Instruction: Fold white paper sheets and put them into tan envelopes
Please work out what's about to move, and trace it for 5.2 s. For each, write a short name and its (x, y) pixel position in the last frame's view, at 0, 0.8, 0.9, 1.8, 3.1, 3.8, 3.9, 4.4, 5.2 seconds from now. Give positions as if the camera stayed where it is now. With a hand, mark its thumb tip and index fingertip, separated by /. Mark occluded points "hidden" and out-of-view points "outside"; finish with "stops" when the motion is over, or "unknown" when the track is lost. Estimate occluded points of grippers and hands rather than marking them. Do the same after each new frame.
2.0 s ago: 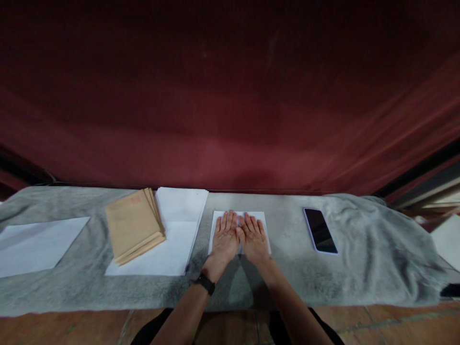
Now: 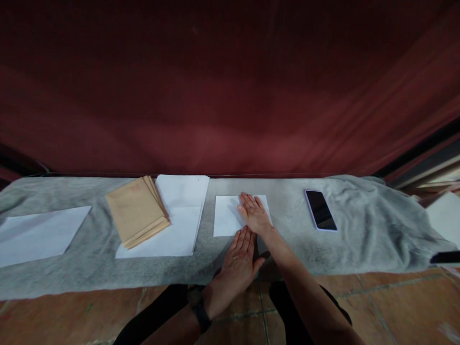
left hand: (263, 258)/(255, 233) (261, 254)/(248, 228) (263, 257)/(250, 230) (262, 256)/(255, 235) (237, 221)/(226, 206) (242, 217)/(241, 202) (242, 217)/(243, 202) (235, 211)/(230, 198) (247, 217)/(247, 204)
right hand: (240, 208)/(240, 198) (242, 218)/(237, 207) (242, 223)/(238, 210) (243, 217)/(239, 206) (252, 217)/(256, 202) (249, 217)/(250, 203) (246, 217)/(245, 204) (252, 214)/(257, 201) (249, 213)/(247, 202)

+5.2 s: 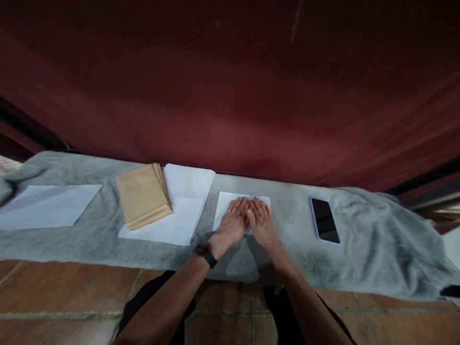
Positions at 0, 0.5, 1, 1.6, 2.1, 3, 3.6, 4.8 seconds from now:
left hand: (248, 216)/(249, 203) (249, 217)/(250, 204) (252, 217)/(250, 204) (236, 207)/(230, 195) (236, 211)/(232, 197) (232, 214)/(224, 199) (231, 206)/(223, 193) (245, 216)/(247, 203)
right hand: (250, 212)/(250, 202) (251, 213)/(251, 202) (255, 212)/(258, 200) (263, 212)/(270, 200) (262, 215)/(267, 203) (269, 214)/(271, 211) (270, 204)/(269, 210) (249, 220)/(249, 206)

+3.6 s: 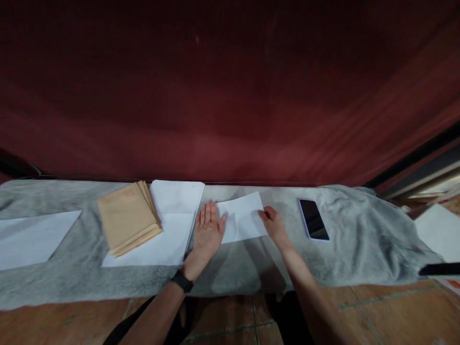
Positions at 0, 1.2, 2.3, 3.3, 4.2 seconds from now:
folded white paper sheet: (238, 218) (238, 231) stops
left hand: (223, 217)/(213, 205) (237, 225)/(239, 212) (234, 240)/(236, 222) (239, 262)/(241, 240) (237, 227)/(237, 213)
right hand: (261, 210)/(260, 216) (242, 229)/(241, 215) (240, 243)/(242, 225) (245, 257)/(244, 236) (240, 227)/(240, 214)

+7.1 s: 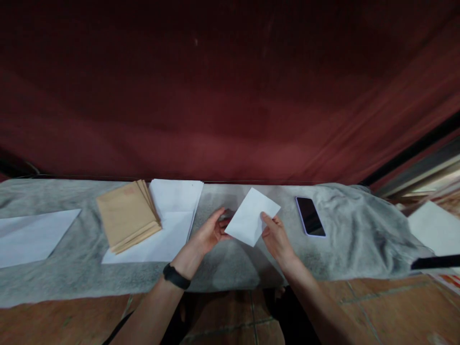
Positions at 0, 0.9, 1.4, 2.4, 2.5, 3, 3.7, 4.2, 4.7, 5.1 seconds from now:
folded white paper sheet: (252, 217) (235, 222) (235, 228) (234, 229) (233, 229) (236, 229) (233, 218) (235, 215) (233, 221) (233, 221)
left hand: (225, 208)/(231, 214) (223, 221)/(221, 199) (218, 226)/(223, 204) (229, 227)/(222, 211) (228, 227)/(221, 211) (245, 267)/(248, 243) (217, 237)/(223, 232) (218, 221)/(219, 225) (216, 224)/(214, 207) (218, 226)/(223, 215)
right hand: (263, 213)/(259, 210) (253, 234)/(251, 229) (253, 235)/(246, 223) (248, 228)/(247, 213) (249, 228)/(248, 213) (252, 228)/(249, 214) (257, 230)/(248, 221) (251, 223)/(249, 226) (252, 224)/(251, 230) (252, 226)/(252, 230)

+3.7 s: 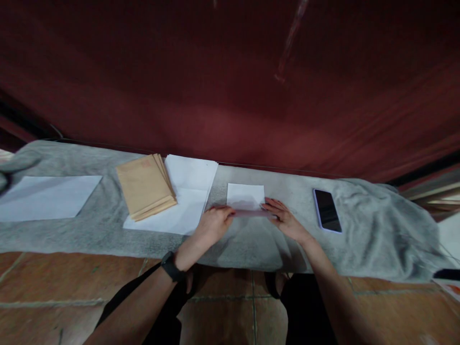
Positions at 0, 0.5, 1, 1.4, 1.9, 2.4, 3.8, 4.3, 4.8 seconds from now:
left hand: (230, 218)/(236, 214) (231, 202)/(232, 206) (229, 205)/(228, 189) (231, 208)/(237, 198) (256, 232)/(257, 212) (250, 228)/(252, 210) (249, 217)/(241, 198) stops
right hand: (270, 217)/(261, 207) (265, 208)/(261, 212) (265, 210)/(263, 216) (265, 212)/(264, 216) (251, 222)/(251, 205) (251, 229)/(255, 210) unknown

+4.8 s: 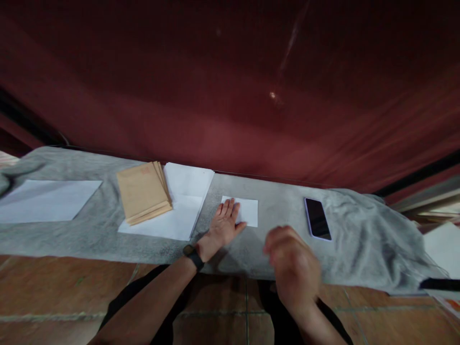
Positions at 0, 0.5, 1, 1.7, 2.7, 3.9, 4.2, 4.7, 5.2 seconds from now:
left hand: (243, 223)/(238, 205) (237, 216)/(240, 203) (226, 212)/(221, 198) (232, 220)/(227, 204) (234, 232)/(231, 213) (232, 212)/(231, 198) (229, 211)/(227, 197) (229, 210)/(225, 196) (234, 218)/(236, 204)

